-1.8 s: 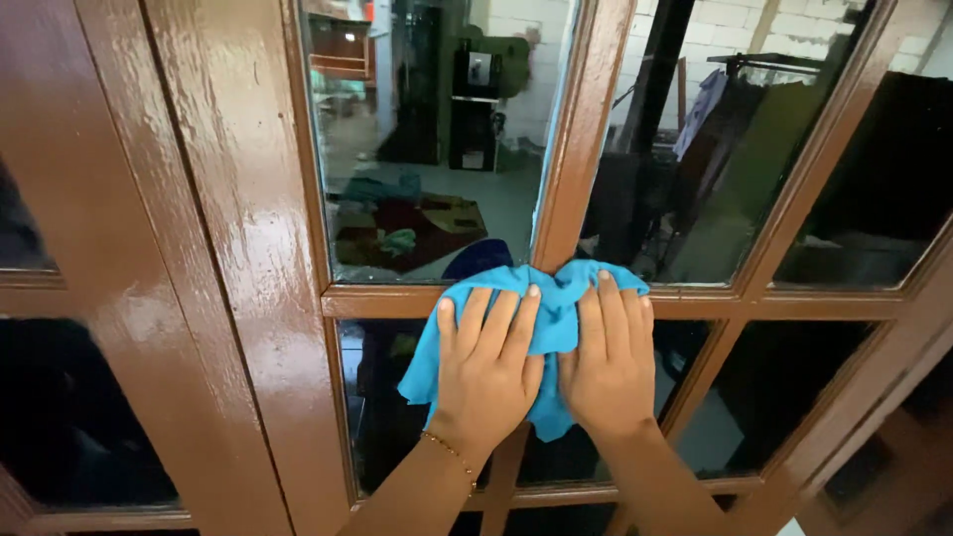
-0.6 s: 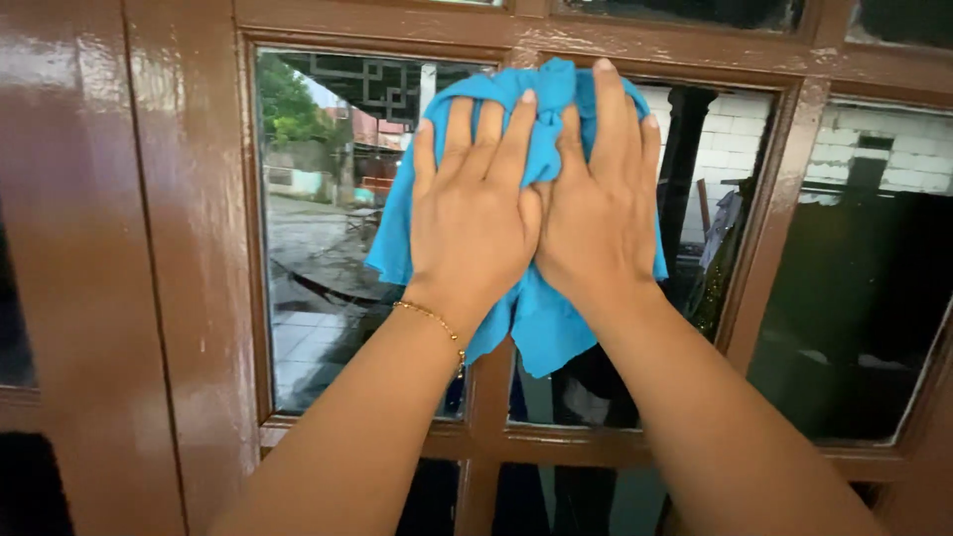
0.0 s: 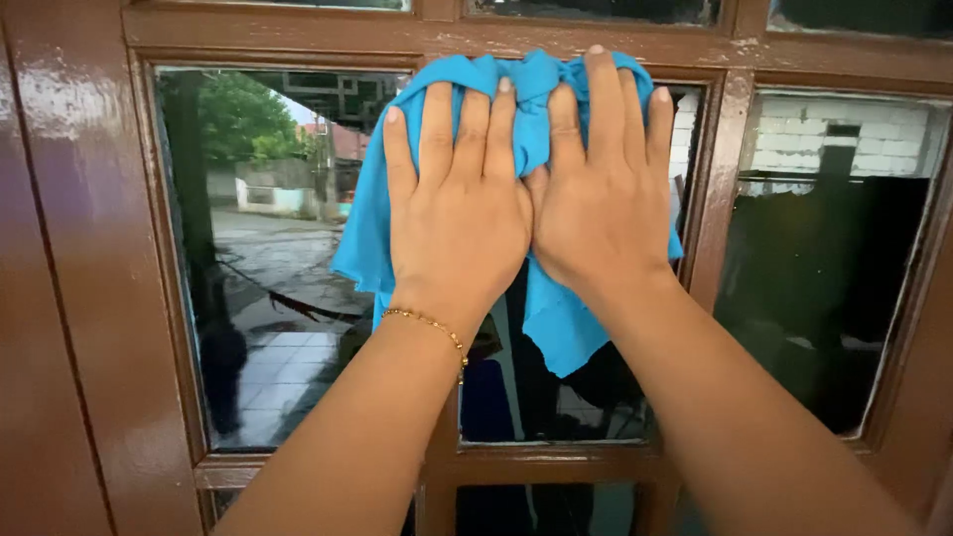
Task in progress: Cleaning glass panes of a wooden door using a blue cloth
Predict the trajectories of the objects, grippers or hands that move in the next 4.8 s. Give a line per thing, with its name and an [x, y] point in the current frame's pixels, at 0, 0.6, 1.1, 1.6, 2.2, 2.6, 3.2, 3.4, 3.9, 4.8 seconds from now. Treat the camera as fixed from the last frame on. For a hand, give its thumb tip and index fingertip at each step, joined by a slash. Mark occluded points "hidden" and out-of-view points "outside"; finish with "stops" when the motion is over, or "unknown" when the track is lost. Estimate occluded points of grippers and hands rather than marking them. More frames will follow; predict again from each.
blue cloth: [518, 194] [587, 213] [611, 306] [587, 458] [531, 525] [474, 520] [451, 519] [502, 526] [429, 528] outside
left hand: [533, 161]/[503, 83] [605, 178]/[607, 102] [629, 275]/[649, 199] [613, 450]/[627, 385] [494, 533]/[492, 465] [472, 529]/[441, 454] [450, 524]/[419, 459] outside/[490, 467] outside/[393, 470] outside
right hand: [549, 157]/[562, 95] [627, 178]/[673, 109] [661, 266]/[691, 215] [632, 442]/[663, 395] [515, 514]/[556, 459] [487, 514]/[502, 458] [481, 513]/[484, 457] [540, 516]/[541, 454] [457, 526]/[459, 465] outside

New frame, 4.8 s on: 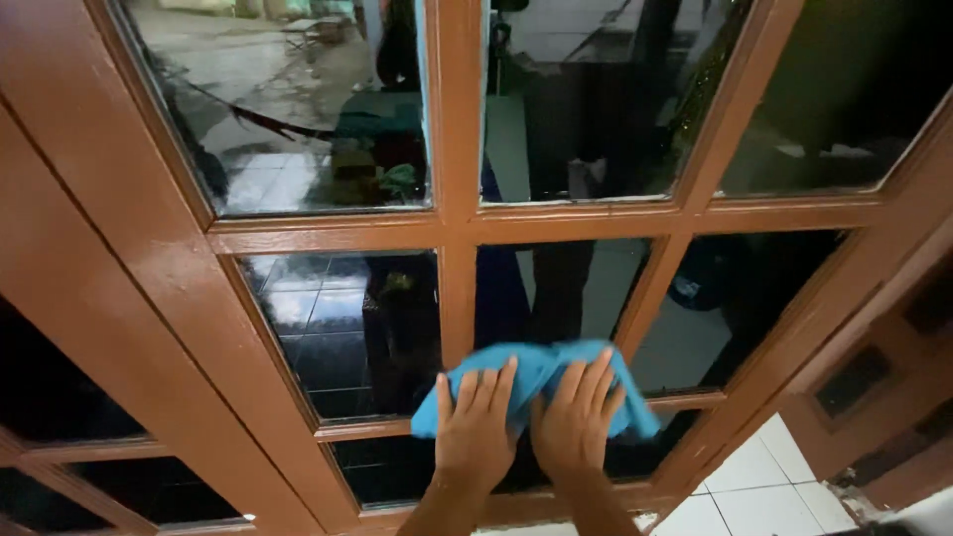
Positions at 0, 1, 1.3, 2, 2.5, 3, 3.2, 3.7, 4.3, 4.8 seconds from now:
blue cloth: [536, 384] [563, 339] [543, 407] [517, 423] [455, 440] [426, 325] [421, 388] [399, 325] [375, 378] [382, 406]
left hand: [512, 424]/[512, 361] [527, 365]/[532, 300] [516, 448]/[515, 382] [487, 452]/[495, 394] [442, 469]/[418, 411] [403, 326]/[384, 275] [393, 409]/[379, 359] [378, 322]/[325, 270] [354, 393]/[332, 337] [351, 426]/[343, 372]
right hand: [536, 393]/[581, 361] [592, 332]/[644, 291] [562, 408]/[602, 378] [539, 431]/[555, 397] [458, 454]/[465, 412] [421, 307]/[451, 269] [413, 385]/[423, 360] [398, 307]/[417, 265] [368, 377]/[361, 342] [385, 401]/[370, 376]

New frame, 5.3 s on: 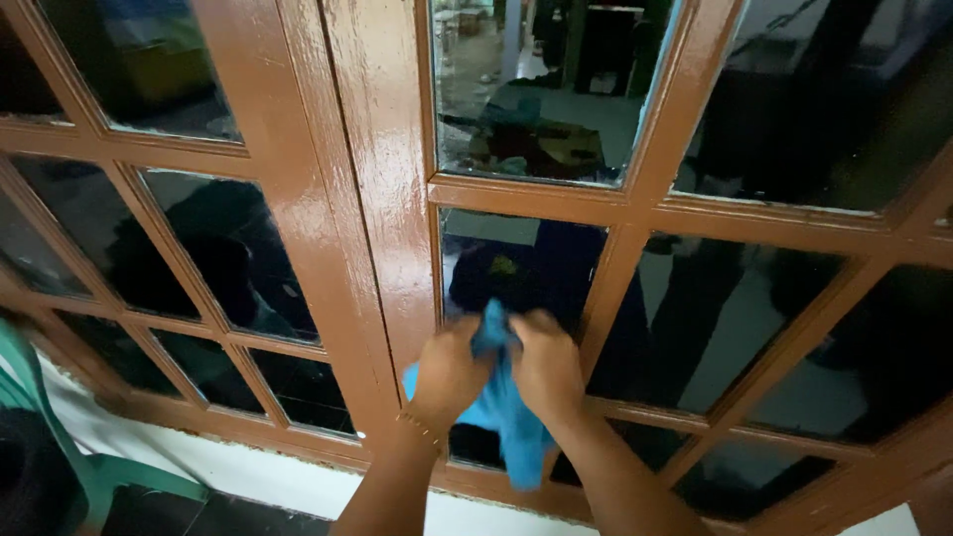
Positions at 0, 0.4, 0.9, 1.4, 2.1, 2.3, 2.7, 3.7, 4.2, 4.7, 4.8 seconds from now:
blue cloth: [499, 387] [491, 323] [466, 356] [487, 294] [474, 341] [482, 384] [494, 395] [580, 324] [544, 409] [567, 423] [579, 425]
left hand: [487, 348]/[486, 329] [464, 280]/[459, 272] [464, 334]/[460, 314] [471, 312]/[466, 276] [475, 356]/[463, 319] [476, 406]/[472, 376] [495, 426]/[496, 390] [559, 361]/[569, 319] [547, 458]/[542, 410] [580, 456]/[576, 418] [593, 462]/[593, 420]
right hand: [511, 341]/[507, 325] [522, 287]/[515, 269] [500, 332]/[488, 319] [514, 306]/[506, 270] [488, 363]/[485, 332] [496, 407]/[495, 375] [510, 422]/[516, 388] [584, 338]/[592, 305] [553, 432]/[566, 404] [587, 443]/[605, 411] [605, 450]/[621, 416]

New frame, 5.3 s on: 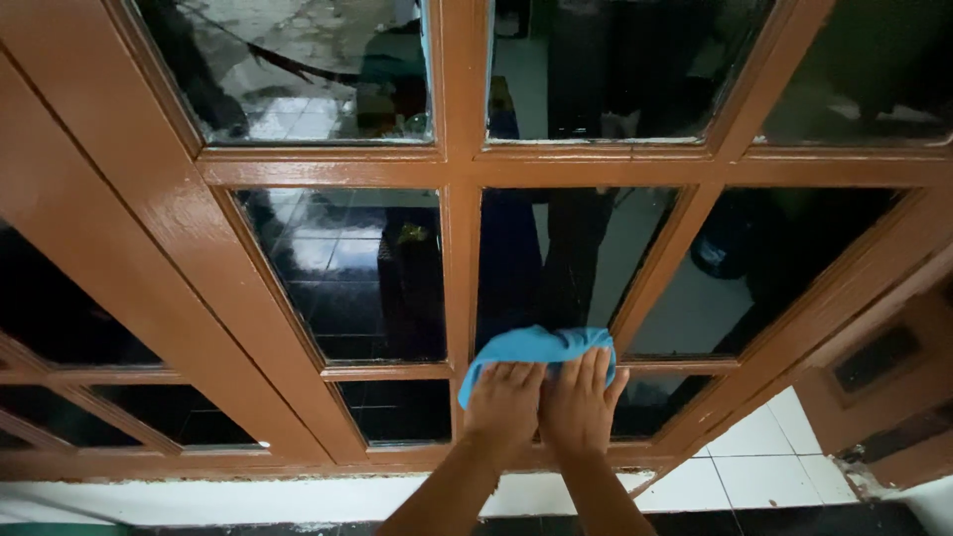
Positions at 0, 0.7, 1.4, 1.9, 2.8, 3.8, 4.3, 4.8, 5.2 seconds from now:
blue cloth: [539, 357] [543, 274] [557, 249] [542, 312] [579, 241] [655, 267] [649, 293] [727, 274] [687, 275]
left hand: [529, 399]/[543, 355] [527, 293]/[553, 259] [539, 265]/[569, 228] [525, 344]/[545, 309] [525, 255]/[552, 231] [611, 193]/[639, 171] [621, 204]/[646, 153] [615, 201]/[652, 158] [611, 214]/[650, 166]
right hand: [545, 376]/[578, 346] [551, 295]/[600, 258] [570, 254]/[617, 219] [552, 325]/[586, 300] [571, 251]/[621, 209] [698, 222]/[731, 190] [684, 260]/[683, 231] [832, 210]/[792, 245] [694, 235]/[723, 204]

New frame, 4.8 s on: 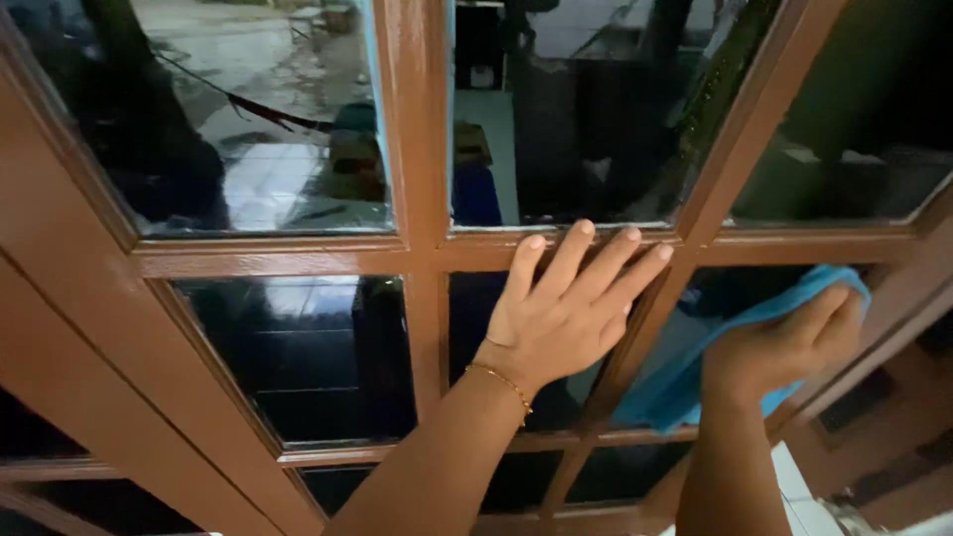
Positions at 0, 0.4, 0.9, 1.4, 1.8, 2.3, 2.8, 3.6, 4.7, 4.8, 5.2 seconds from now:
blue cloth: [739, 351] [700, 358] [755, 362] [641, 453] [743, 376] [613, 455] [620, 370] [523, 442] [467, 432] [455, 442] [544, 438]
left hand: [623, 288]/[662, 246] [619, 300]/[659, 253] [622, 299]/[660, 255] [627, 302]/[667, 254] [624, 297]/[666, 253] [631, 305]/[667, 258] [605, 314]/[635, 266] [476, 293]/[463, 236] [451, 464]/[448, 431] [449, 471]/[445, 434] [411, 496]/[404, 453]
right hand: [845, 291]/[805, 323] [704, 316]/[733, 284] [773, 303]/[738, 342] [638, 435]/[674, 412] [754, 343]/[806, 301] [572, 432]/[621, 407] [534, 362]/[569, 330] [489, 440]/[488, 405] [476, 420]/[471, 404] [466, 415]/[457, 404] [577, 415]/[575, 397]

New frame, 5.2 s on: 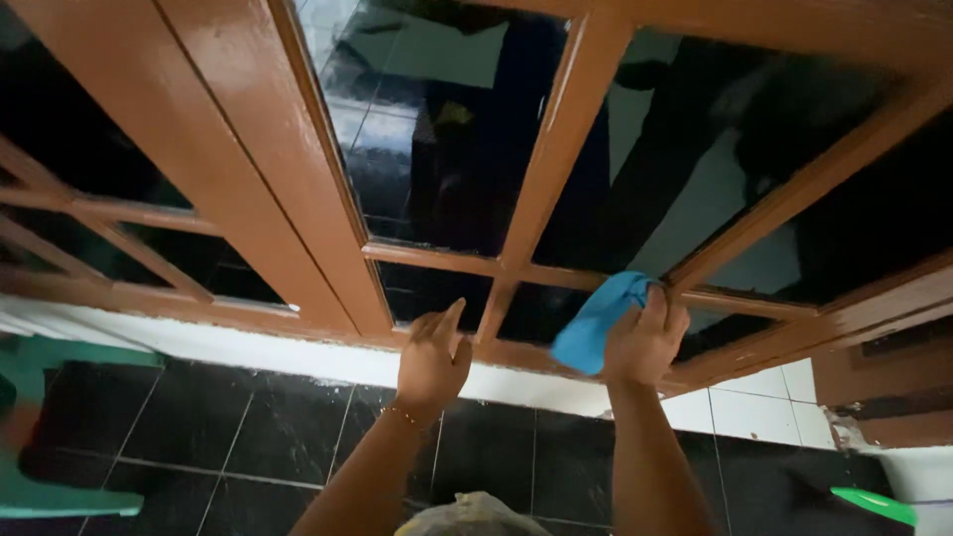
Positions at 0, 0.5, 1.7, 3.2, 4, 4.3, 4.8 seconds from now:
blue cloth: [605, 319] [539, 306] [474, 331] [434, 320] [528, 363] [570, 352] [561, 351]
left hand: [463, 340]/[463, 300] [477, 347]/[473, 306] [475, 321]/[476, 313] [448, 310]/[450, 312] [515, 367]/[520, 369] [568, 363]/[560, 365] [575, 307]/[603, 289]
right hand: [646, 305]/[651, 287] [583, 293]/[599, 278] [497, 290]/[504, 280] [508, 294]/[512, 277] [529, 397]/[548, 363] [566, 365]/[597, 340] [561, 335]/[586, 332]

